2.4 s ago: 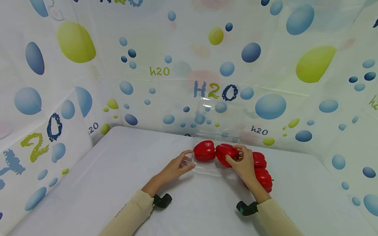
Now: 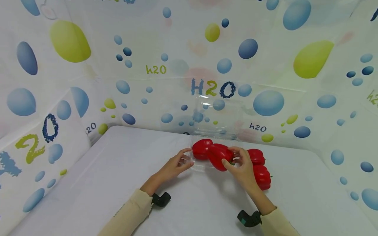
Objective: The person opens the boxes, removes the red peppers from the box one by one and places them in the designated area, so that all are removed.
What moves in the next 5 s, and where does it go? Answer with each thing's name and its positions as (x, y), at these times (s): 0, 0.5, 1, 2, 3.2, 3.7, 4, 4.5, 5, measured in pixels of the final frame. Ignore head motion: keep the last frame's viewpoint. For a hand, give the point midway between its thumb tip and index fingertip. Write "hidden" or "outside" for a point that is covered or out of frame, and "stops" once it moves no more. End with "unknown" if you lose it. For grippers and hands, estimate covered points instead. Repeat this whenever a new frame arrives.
red bell pepper: (220, 157) (218, 159) (217, 161) (213, 166) (208, 173) (205, 176) (205, 178) (203, 180) (201, 180)
right hand: (221, 155) (219, 158) (218, 159) (215, 166) (208, 172) (206, 175) (206, 175) (203, 178) (202, 179)

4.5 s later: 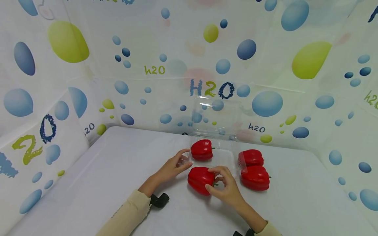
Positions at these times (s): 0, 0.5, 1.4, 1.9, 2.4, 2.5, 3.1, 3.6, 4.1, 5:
right hand: (202, 178) (201, 179) (201, 179) (204, 176) (207, 173) (208, 173) (213, 168) (213, 165) (212, 161) (206, 155)

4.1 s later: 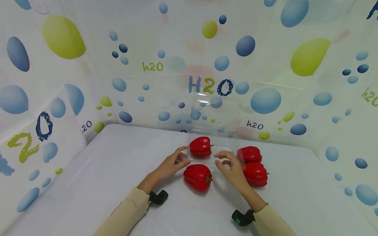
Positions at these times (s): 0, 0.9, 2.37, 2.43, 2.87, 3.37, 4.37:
right hand: (210, 159) (205, 152) (202, 147) (202, 147) (201, 147) (198, 149) (198, 150)

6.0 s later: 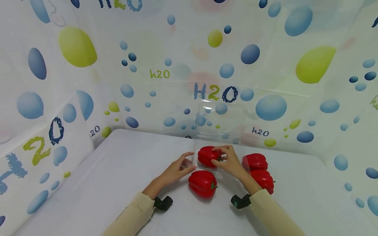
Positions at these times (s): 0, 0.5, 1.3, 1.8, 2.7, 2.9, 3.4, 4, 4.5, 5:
red bell pepper: (209, 157) (213, 155) (216, 157) (219, 157) (223, 160) (223, 161) (227, 165) (230, 170) (233, 174) (234, 179)
right hand: (208, 155) (213, 155) (216, 157) (220, 157) (224, 160) (225, 162) (228, 166) (233, 172) (236, 177) (237, 181)

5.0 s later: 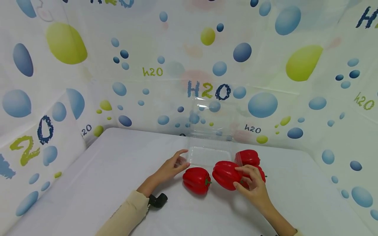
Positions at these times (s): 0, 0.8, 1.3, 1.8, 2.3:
red bell pepper: (227, 175) (228, 181) (228, 184) (228, 187) hidden
right hand: (230, 177) (231, 182) (230, 184) (229, 187) unknown

